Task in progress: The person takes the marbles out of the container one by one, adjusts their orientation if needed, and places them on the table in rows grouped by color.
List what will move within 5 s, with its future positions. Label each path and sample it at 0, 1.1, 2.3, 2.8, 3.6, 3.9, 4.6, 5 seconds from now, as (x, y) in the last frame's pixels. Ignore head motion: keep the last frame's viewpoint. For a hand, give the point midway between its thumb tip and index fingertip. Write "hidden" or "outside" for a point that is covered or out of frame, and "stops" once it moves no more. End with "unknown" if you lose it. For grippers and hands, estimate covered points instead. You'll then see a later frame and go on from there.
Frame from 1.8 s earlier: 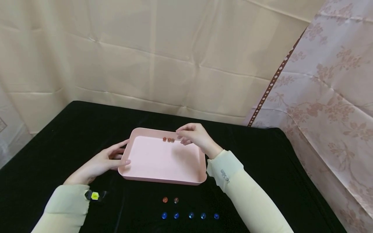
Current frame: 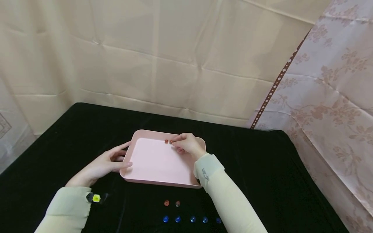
red glass marble: hidden (174, 143) (172, 141) (177, 141) (187, 155) (193, 164) (195, 178) (193, 187)
right hand: (173, 142) (173, 147) (173, 140) (177, 141) (185, 157) (191, 165) (193, 179) (192, 189)

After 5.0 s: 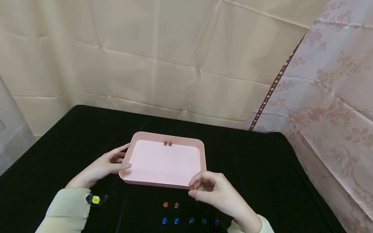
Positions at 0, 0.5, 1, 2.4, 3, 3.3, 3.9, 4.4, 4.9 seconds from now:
red glass marble: (192, 188) (191, 197) (189, 204) stops
right hand: (191, 190) (189, 200) (187, 207) (187, 209) (188, 202) (186, 193) (180, 167) (179, 148) (177, 136)

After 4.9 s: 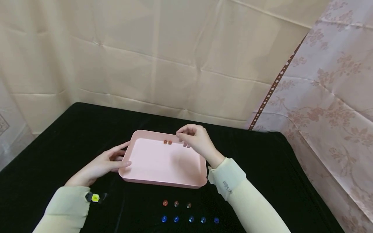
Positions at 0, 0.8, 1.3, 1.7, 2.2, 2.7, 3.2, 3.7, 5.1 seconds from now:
red glass marble: (170, 142) (170, 142) (170, 142) (170, 143) (170, 144) (171, 144) (170, 141) (168, 140) (190, 151)
right hand: (177, 135) (171, 132) (167, 139) (168, 143) (169, 145) (171, 148) (170, 142) (167, 140) (187, 153)

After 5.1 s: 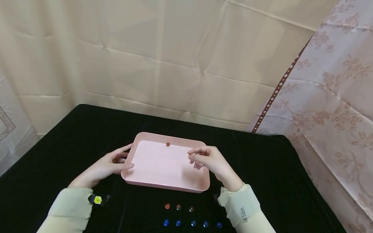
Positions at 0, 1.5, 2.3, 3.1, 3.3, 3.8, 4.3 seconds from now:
red glass marble: (193, 154) (205, 188) (206, 195) (205, 207) (205, 208) (205, 211) (205, 211)
right hand: (190, 156) (204, 188) (206, 197) (204, 209) (205, 210) (205, 215) (204, 215)

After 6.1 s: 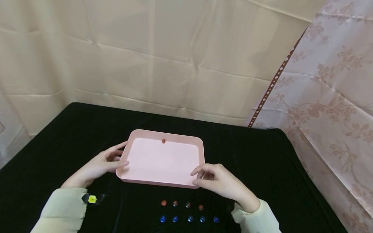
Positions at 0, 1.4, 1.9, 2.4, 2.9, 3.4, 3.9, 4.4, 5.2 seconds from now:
right hand: (193, 178) (182, 129) (174, 127) (167, 134) (163, 140) (161, 142) (162, 144) (162, 148) (162, 143)

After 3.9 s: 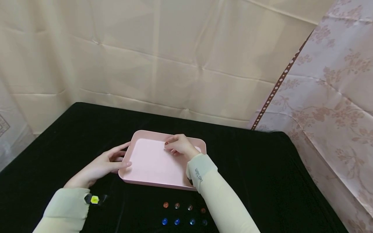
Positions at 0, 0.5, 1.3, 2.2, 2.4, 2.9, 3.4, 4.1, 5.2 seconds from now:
red glass marble: (166, 144) (166, 148) (166, 142) (171, 144) (173, 146) (179, 159) (184, 165) (197, 172) (210, 192)
right hand: (165, 145) (164, 149) (164, 144) (169, 145) (172, 148) (178, 159) (183, 165) (196, 173) (209, 192)

